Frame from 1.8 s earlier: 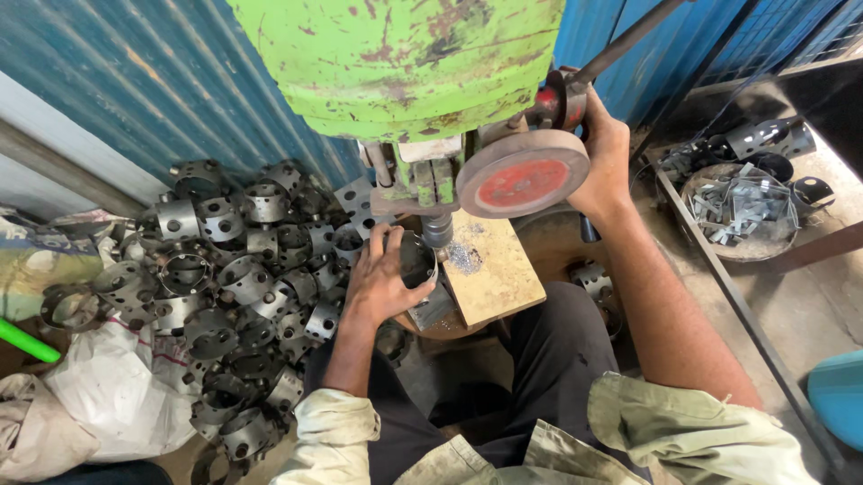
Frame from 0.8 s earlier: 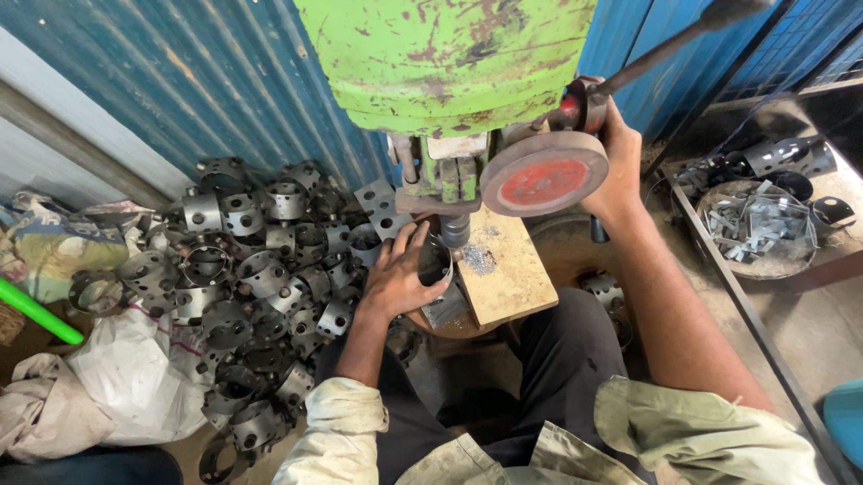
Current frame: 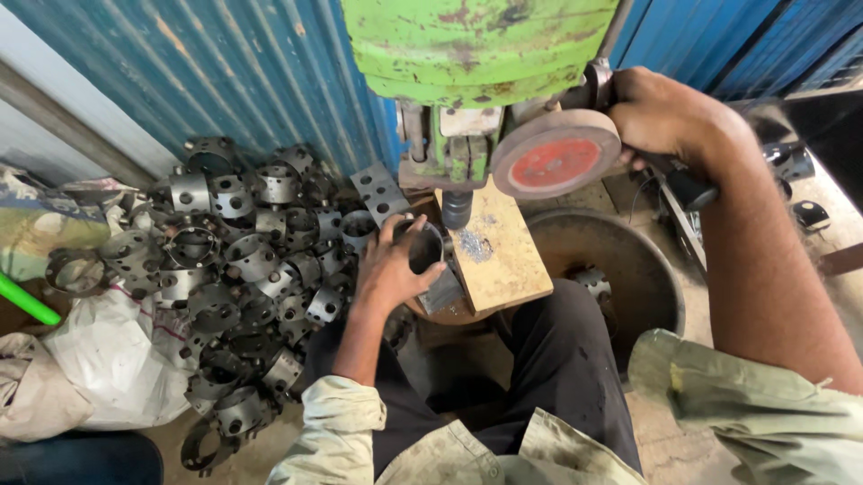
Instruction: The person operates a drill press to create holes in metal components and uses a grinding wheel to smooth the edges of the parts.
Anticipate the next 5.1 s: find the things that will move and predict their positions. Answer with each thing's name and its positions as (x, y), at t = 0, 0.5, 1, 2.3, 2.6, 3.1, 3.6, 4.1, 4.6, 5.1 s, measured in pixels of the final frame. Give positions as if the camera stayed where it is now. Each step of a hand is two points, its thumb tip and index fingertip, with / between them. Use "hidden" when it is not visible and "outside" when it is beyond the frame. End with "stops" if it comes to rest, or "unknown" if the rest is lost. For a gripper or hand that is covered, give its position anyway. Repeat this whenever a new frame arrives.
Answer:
right hand: (600, 122)/(588, 130) (578, 135)/(599, 119) (578, 135)/(587, 102) (560, 125)/(600, 76) (552, 113)/(591, 72) (547, 117)/(593, 67) (544, 116)/(592, 67) (563, 128)/(602, 58) (595, 118)/(604, 55) (568, 131)/(619, 44)

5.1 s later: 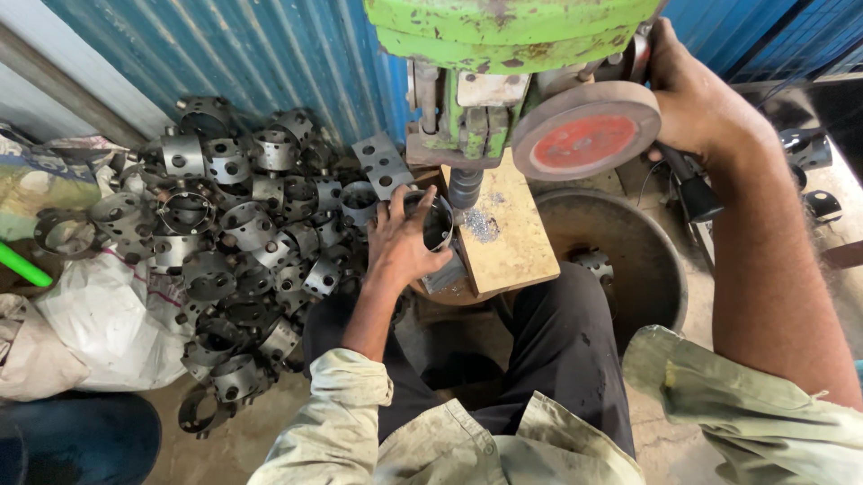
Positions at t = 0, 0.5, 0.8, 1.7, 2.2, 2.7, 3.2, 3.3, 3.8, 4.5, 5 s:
drill press feed lever with black knobs: (641, 54) (645, 53) (643, 55) (650, 52) (645, 59) (645, 58) (644, 58) (644, 57) (647, 56) (665, 53) (628, 48)
left hand: (444, 254)/(430, 187) (447, 255)/(431, 187) (445, 256)/(430, 188) (446, 253)/(430, 186) (444, 253)/(430, 186) (445, 252)/(430, 186) (445, 248)/(432, 186) (445, 248)/(432, 186) (445, 251)/(430, 186) (434, 270)/(427, 202) (227, 256)/(183, 227)
right hand: (593, 102)/(657, 6) (605, 104)/(647, 2) (600, 106)/outside (591, 97)/(647, 33) (590, 82)/(635, 32) (588, 89)/(635, 40) (590, 88)/(634, 38) (590, 87)/(635, 34) (594, 85)/(634, 30) (618, 114)/(624, 59) (574, 100)/(572, 62)

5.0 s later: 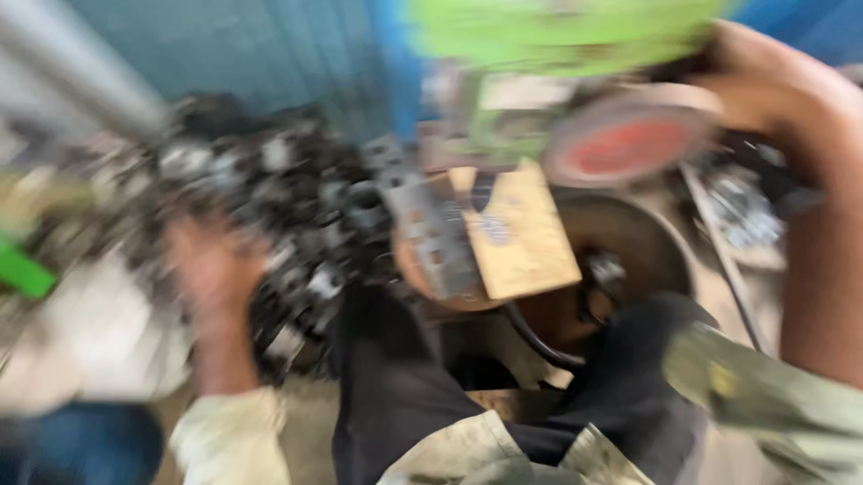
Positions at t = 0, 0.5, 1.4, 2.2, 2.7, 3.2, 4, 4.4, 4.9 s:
gray perforated steel ring: (604, 268) (604, 268) (604, 268) (604, 268) (746, 248) (679, 251) (634, 277) (591, 301) (445, 373)
dark steel ring with studs: (599, 302) (599, 302) (599, 302) (599, 302) (599, 302) (638, 290) (626, 339) (618, 372) (522, 434)
drill press feed lever with black knobs: (701, 67) (550, 68) (593, 74) hidden hidden (560, 114) (624, 106) (615, 87) (620, 62)
left hand: (274, 250)/(237, 219) (457, 380)/(462, 364) (592, 273)/(626, 219) unknown
right hand: (637, 118)/(637, 78) (557, 124)/(549, 83) (577, 136)/(608, 79) (606, 282)/(656, 287) (621, 303)/(638, 289) (581, 295)/(611, 281) (597, 221)/(611, 201) (632, 335)/(626, 275) (482, 384)/(471, 329)

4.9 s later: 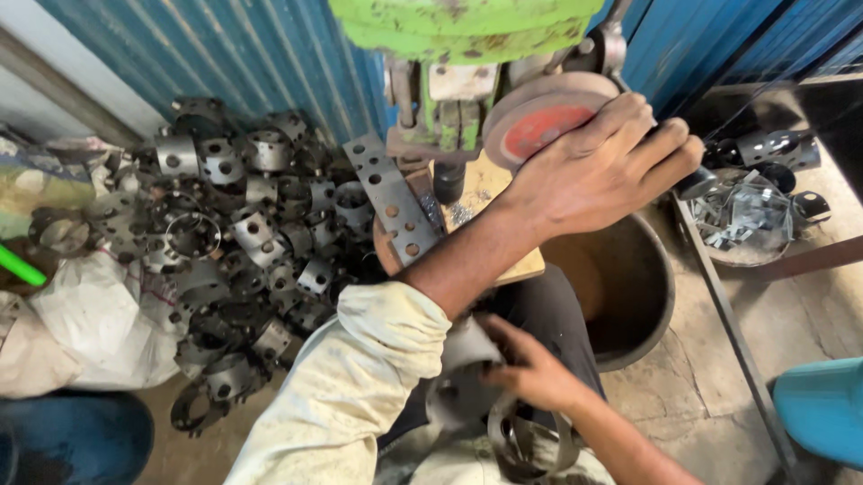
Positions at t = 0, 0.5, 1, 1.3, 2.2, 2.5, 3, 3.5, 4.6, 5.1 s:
gray perforated steel ring: (462, 370) (412, 255) (413, 234) (413, 234) (413, 234) (413, 234) (413, 234) (412, 230) (413, 225) (412, 220)
drill press feed lever with black knobs: (610, 48) (619, 46) (620, 48) (617, 52) (616, 46) (621, 52) (648, 49) (634, 73) (643, 33) (625, 53)
left hand: (661, 163)/(691, 133) (662, 162)/(697, 131) (665, 162)/(695, 135) (667, 161)/(693, 137) (673, 161)/(704, 131) (660, 179)/(686, 156) (630, 245)/(671, 207) (436, 250)/(392, 194) (436, 247)/(399, 189) (436, 242)/(396, 186)
right hand: (487, 377)/(471, 324) (438, 286)/(435, 251) (415, 299)/(400, 263) (452, 333)/(449, 293) (563, 112)/(554, 95) (624, 65)/(614, 48) (637, 1)/outside (636, 18)/(631, 19) (619, 4)/(624, 1) (626, 137)/(615, 99)

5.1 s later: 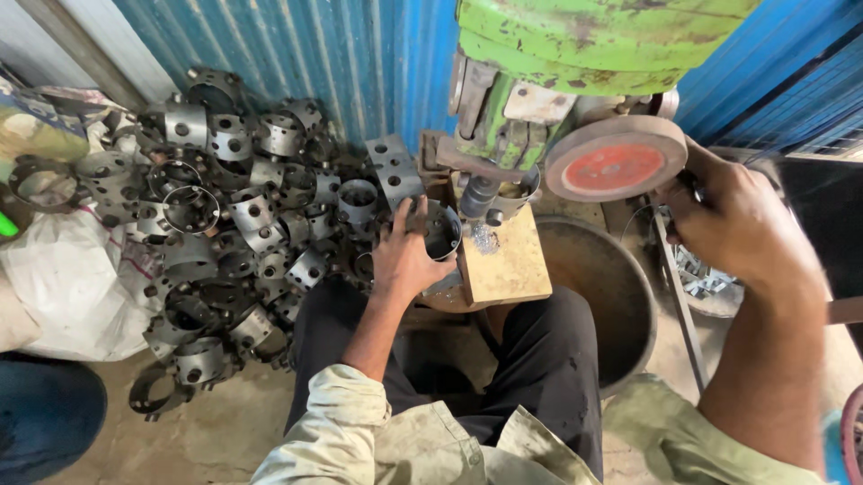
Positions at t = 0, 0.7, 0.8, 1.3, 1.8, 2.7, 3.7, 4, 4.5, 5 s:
right hand: (668, 183)/(660, 147) (657, 186)/(646, 178) (648, 190)/(637, 188) (638, 187)/(628, 194) (708, 225)/(651, 202) (569, 226)/(571, 229) (664, 193)/(663, 129) (664, 190)/(652, 139) (655, 191)/(654, 135) (642, 195)/(631, 162)

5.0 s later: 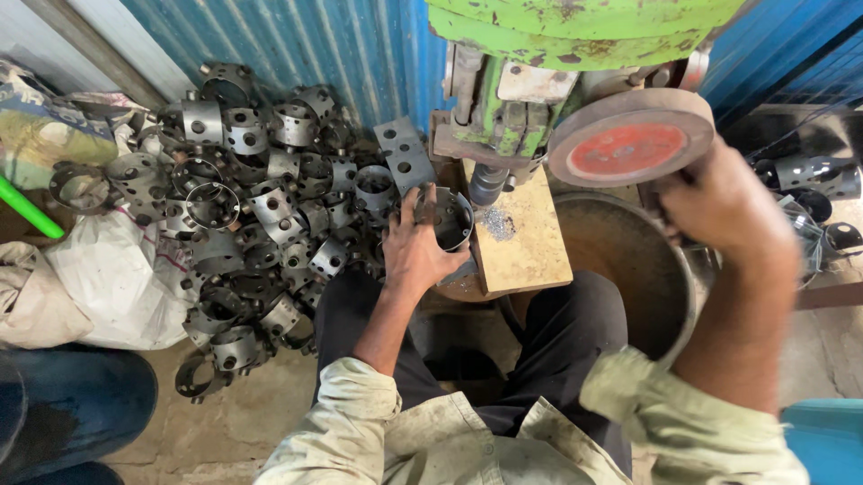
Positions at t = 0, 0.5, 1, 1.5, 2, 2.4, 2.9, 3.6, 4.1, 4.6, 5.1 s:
drill press feed lever with black knobs: (693, 70) (693, 65) (683, 59) (694, 69) (681, 69) (681, 68) (677, 64) (668, 62) (676, 68) (663, 62) (664, 56)
right hand: (660, 169)/(647, 133) (676, 169)/(662, 111) (638, 157)/(621, 153) (644, 165)/(633, 157) (649, 155)/(649, 137) (653, 159)/(651, 148) (658, 148)/(645, 147) (663, 152)/(646, 134) (665, 144)/(643, 154) (656, 140)/(638, 137) (692, 127)/(685, 126)

